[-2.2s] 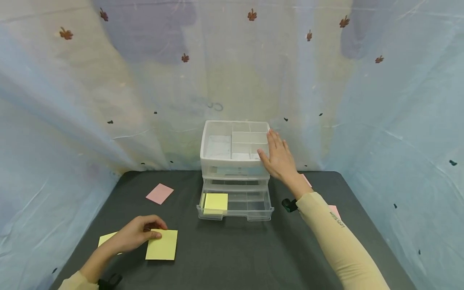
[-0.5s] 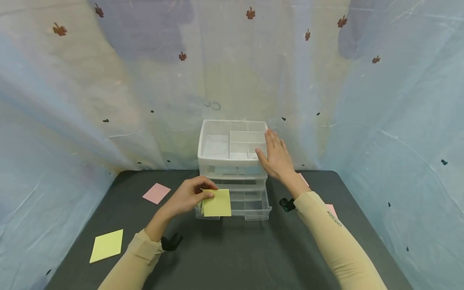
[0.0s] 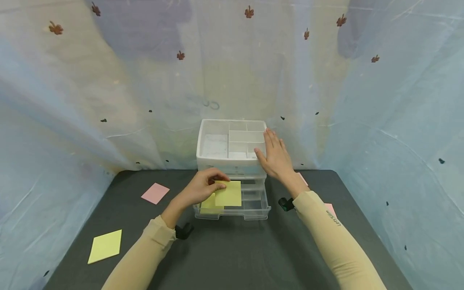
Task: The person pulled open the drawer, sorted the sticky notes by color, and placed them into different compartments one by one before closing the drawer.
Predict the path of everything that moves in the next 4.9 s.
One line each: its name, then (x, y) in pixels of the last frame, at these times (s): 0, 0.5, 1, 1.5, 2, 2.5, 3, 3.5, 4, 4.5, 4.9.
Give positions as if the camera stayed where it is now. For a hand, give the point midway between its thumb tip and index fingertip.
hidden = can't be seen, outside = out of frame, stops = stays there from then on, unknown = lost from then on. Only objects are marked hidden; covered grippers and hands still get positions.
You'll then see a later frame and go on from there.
yellow sticky note pad: (228, 193) (231, 197) (232, 200) stops
left hand: (225, 185) (230, 189) (230, 194) (230, 195) (229, 197) (228, 197) (230, 194) (224, 187) (197, 180) (162, 179) (130, 188)

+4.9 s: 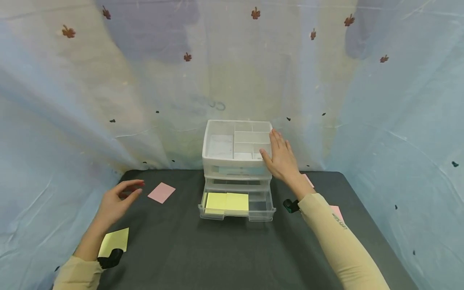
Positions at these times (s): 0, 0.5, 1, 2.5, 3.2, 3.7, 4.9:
yellow sticky note pad: (114, 242) (114, 242) (115, 244) (113, 243) (124, 233) (140, 221) (187, 193)
left hand: (138, 187) (122, 213) (121, 230) (117, 231) (125, 222) (138, 209) (182, 181)

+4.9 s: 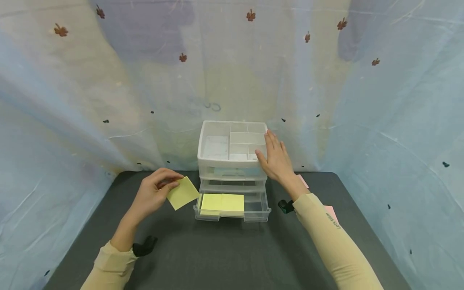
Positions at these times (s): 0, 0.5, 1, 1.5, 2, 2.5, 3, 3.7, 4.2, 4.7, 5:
yellow sticky note pad: (182, 193) (206, 191) (224, 191) (240, 196) (248, 200) (250, 201) stops
left hand: (177, 182) (201, 181) (221, 182) (240, 186) (251, 192) (253, 193) (255, 194) (252, 198) (252, 193) (249, 197) (245, 208)

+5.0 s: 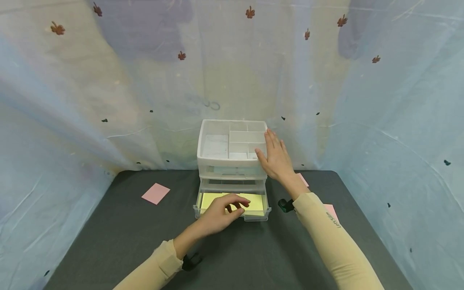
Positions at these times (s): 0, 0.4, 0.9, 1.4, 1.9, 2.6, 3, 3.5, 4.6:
yellow sticky note pad: (232, 202) (232, 202) (232, 202) (232, 202) (232, 202) (232, 199) (231, 196) (231, 190) (232, 184)
yellow sticky note pad: (252, 202) (252, 202) (252, 202) (252, 202) (252, 202) (252, 199) (251, 196) (250, 190) (251, 184)
clear plastic drawer: (232, 205) (232, 205) (232, 205) (232, 205) (232, 204) (232, 201) (232, 198) (232, 192) (233, 185)
left hand: (245, 207) (241, 223) (239, 233) (235, 222) (233, 217) (233, 213) (233, 209) (233, 202) (233, 188)

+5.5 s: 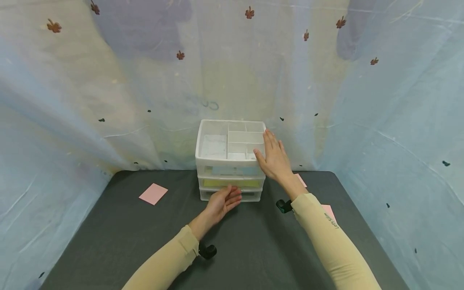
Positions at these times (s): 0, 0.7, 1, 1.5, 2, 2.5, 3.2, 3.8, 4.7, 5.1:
clear plastic drawer: (231, 196) (231, 196) (231, 196) (231, 195) (230, 195) (230, 198) (231, 206) (230, 212) stops
left hand: (232, 187) (232, 197) (231, 197) (230, 197) (230, 196) (230, 200) (230, 213) (229, 222) (228, 228) (228, 230)

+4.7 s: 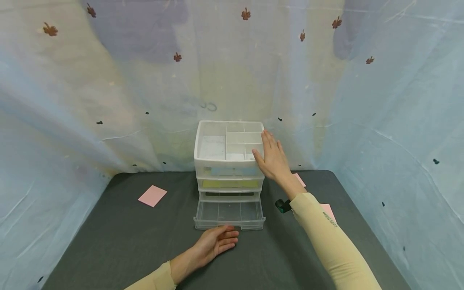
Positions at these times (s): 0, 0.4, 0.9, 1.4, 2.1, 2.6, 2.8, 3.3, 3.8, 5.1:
left hand: (228, 228) (227, 230) (224, 221) (203, 199) (167, 181) (154, 175) (151, 178) (147, 185) (151, 189) (152, 196)

